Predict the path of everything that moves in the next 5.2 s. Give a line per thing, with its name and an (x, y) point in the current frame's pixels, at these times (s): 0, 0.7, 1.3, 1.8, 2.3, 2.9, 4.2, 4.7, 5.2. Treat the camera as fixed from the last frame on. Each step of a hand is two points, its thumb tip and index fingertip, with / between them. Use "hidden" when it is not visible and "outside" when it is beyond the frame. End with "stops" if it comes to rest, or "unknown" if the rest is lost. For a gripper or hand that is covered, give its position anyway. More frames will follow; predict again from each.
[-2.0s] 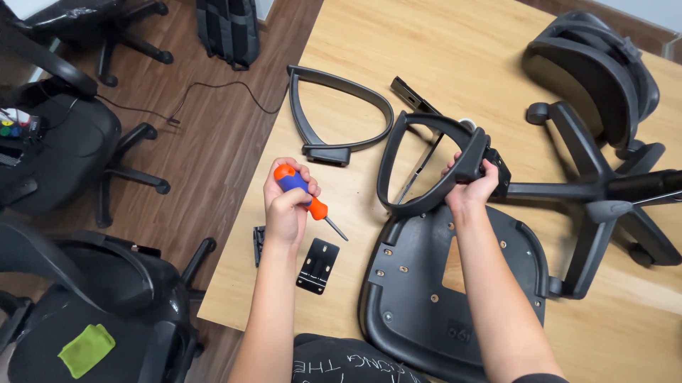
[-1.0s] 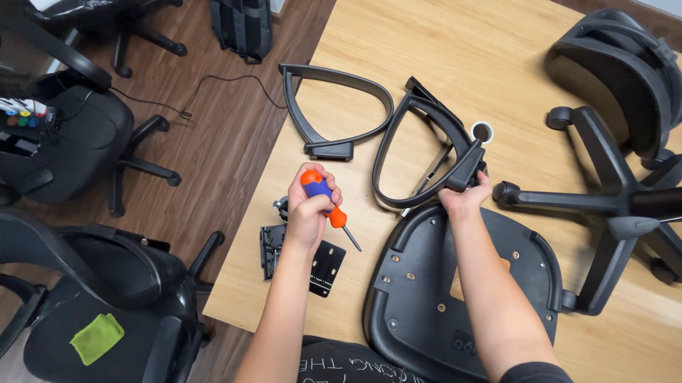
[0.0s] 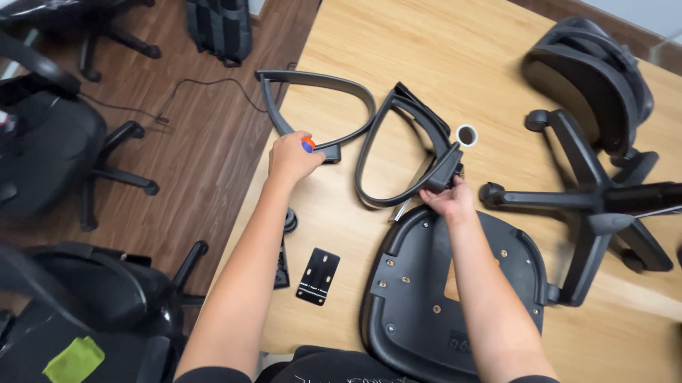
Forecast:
orange and blue screwdriver: (306, 146) (294, 161) (291, 151) (339, 191) (348, 232) (348, 246) (307, 238) (325, 222) (307, 237)
black loop armrest: (317, 113) (320, 107) (323, 102) (403, 223) (449, 308) (411, 300) (455, 278) (469, 310) (437, 313)
left hand: (321, 155)/(308, 136) (312, 160)/(315, 150) (323, 162)/(324, 145) (356, 241)/(367, 210) (368, 272)/(383, 235) (380, 255)/(371, 232) (318, 222)/(319, 197) (315, 208)/(306, 189) (322, 242)/(309, 225)
right hand: (457, 174)/(435, 170) (454, 177)/(432, 178) (451, 184)/(433, 192) (381, 244)/(377, 191) (385, 277)/(398, 263) (430, 236)/(404, 244) (509, 226)/(463, 227) (463, 246)/(446, 227) (443, 251)/(424, 235)

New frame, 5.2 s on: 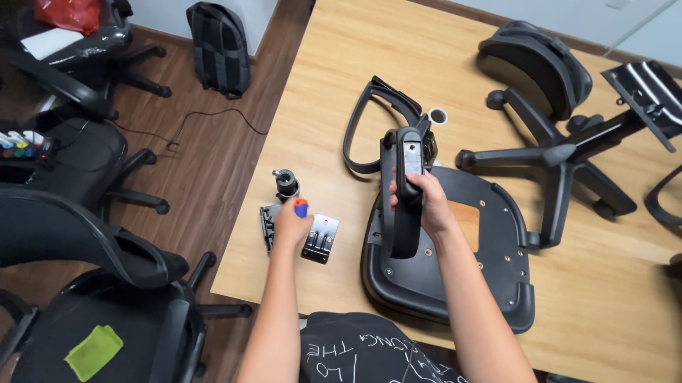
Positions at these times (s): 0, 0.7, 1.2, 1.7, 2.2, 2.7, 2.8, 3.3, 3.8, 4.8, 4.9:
orange and blue screwdriver: (299, 211) (314, 228) (320, 225) (320, 186) (339, 157) (337, 178) (331, 180) (292, 195) (256, 219) (279, 236) (280, 236)
black loop armrest: (404, 189) (403, 197) (405, 200) (397, 204) (390, 212) (388, 205) (386, 204) (375, 207) (360, 203) (351, 201) (353, 202)
black metal mounting plate: (321, 238) (325, 233) (333, 240) (319, 163) (365, 181) (367, 177) (362, 178) (344, 177) (331, 178) (324, 176) (325, 177)
left hand: (313, 214)/(301, 201) (332, 246)/(307, 228) (333, 230)/(319, 225) (299, 139)/(320, 143) (339, 151)/(355, 154) (340, 162)/(361, 150) (337, 163)/(357, 149) (304, 166)/(303, 159) (267, 219)/(256, 210) (291, 235)/(285, 227) (293, 235)/(287, 228)
right hand: (411, 172)/(395, 169) (407, 178)/(394, 178) (427, 164)/(392, 175) (412, 166)/(383, 185) (390, 179)/(375, 194) (399, 173)/(381, 188) (397, 174)/(380, 186) (377, 174)/(365, 191) (369, 175)/(356, 190) (363, 177)/(350, 189) (364, 178)/(350, 190)

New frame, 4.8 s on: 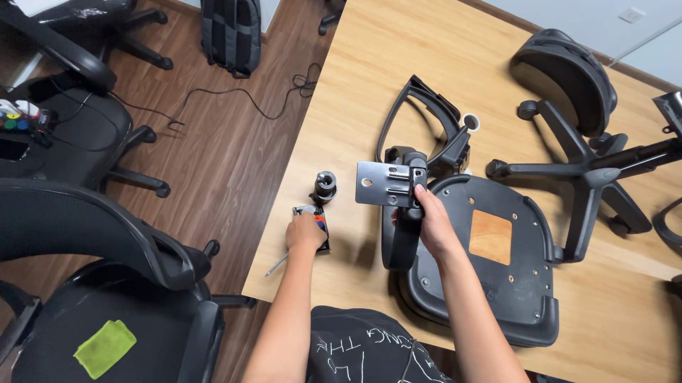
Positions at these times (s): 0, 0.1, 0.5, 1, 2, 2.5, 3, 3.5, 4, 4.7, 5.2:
orange and blue screwdriver: (307, 233) (308, 233) (307, 234) (304, 231) (398, 193) (405, 191) (404, 198) stops
black loop armrest: (403, 210) (404, 210) (403, 212) (407, 214) (426, 208) (432, 210) (431, 218) stops
black metal mounting plate: (387, 184) (387, 185) (386, 188) (388, 187) (401, 204) (398, 210) (399, 214) (400, 214) (401, 215) (393, 217) (392, 219)
left hand: (319, 233)/(313, 224) (321, 233)/(314, 225) (319, 233)/(318, 224) (320, 227)/(311, 220) (432, 195)/(418, 182) (429, 196)/(421, 184) (435, 197)/(430, 187) (437, 194)/(422, 182) (431, 196)/(434, 183) (432, 201)/(423, 189) (427, 202)/(427, 190)
right hand: (419, 186)/(401, 197) (419, 187)/(401, 198) (419, 188)/(402, 200) (422, 187)/(405, 199) (415, 196)/(407, 196) (413, 203)/(408, 198) (414, 203)/(410, 206) stops

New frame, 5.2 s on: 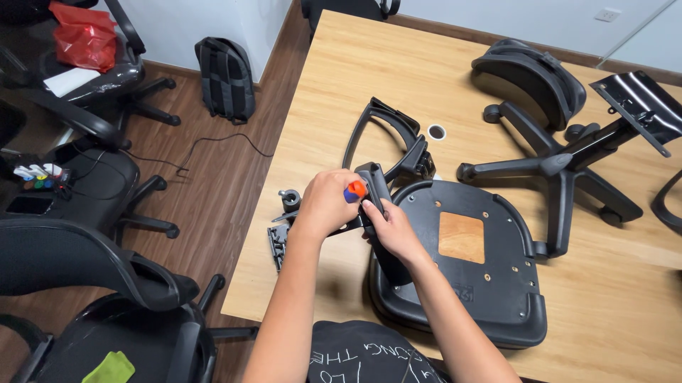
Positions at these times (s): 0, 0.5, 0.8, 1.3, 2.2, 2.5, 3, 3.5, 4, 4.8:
orange and blue screwdriver: (339, 197) (337, 191) (340, 194) (281, 164) (312, 170) (317, 172) (340, 179) (354, 192) (355, 199) (360, 215)
black loop armrest: (383, 221) (384, 220) (384, 220) (380, 223) (374, 222) (375, 223) (383, 231) (366, 263) (356, 260) (359, 261)
black metal mounting plate: (346, 221) (349, 218) (346, 218) (337, 209) (337, 211) (338, 211) (347, 219) (339, 241) (337, 232) (341, 243)
left hand: (362, 197)/(361, 187) (370, 189)/(358, 174) (365, 194)/(368, 171) (265, 119)/(271, 142) (304, 135)/(308, 152) (311, 139)/(315, 155) (364, 164)/(339, 159) (357, 192)/(354, 160) (366, 205)/(363, 180) (358, 212)/(364, 196)
right hand: (365, 203)/(363, 212) (367, 202)/(364, 209) (368, 202)/(364, 209) (367, 199)/(364, 211) (361, 201)/(357, 213) (361, 202)/(357, 213) (370, 208)/(366, 219) (362, 233)/(353, 242) (358, 232)/(346, 238) (359, 237)/(348, 243)

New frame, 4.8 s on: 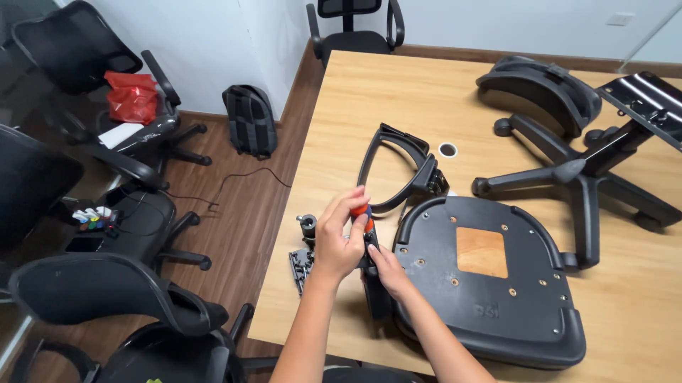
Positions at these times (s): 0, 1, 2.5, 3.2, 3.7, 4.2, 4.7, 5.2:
left hand: (362, 214)/(365, 197) (377, 211)/(359, 188) (373, 210)/(367, 191) (361, 215)/(364, 192) (367, 212)/(364, 194) (369, 210)/(363, 198) (376, 211)/(354, 201) (381, 216)/(373, 194)

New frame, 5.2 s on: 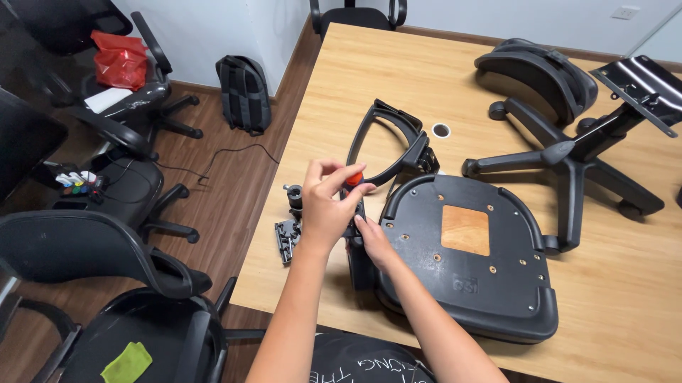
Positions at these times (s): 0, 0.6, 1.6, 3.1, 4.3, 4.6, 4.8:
black metal mounting plate: (346, 229) hidden hidden hidden (324, 223) (323, 226) (332, 221)
left hand: (370, 185)/(363, 163) (357, 183)/(365, 162) (369, 185)/(369, 167) (364, 182)/(365, 159) (358, 179)/(360, 161) (378, 167)/(364, 187) (377, 173)/(362, 191)

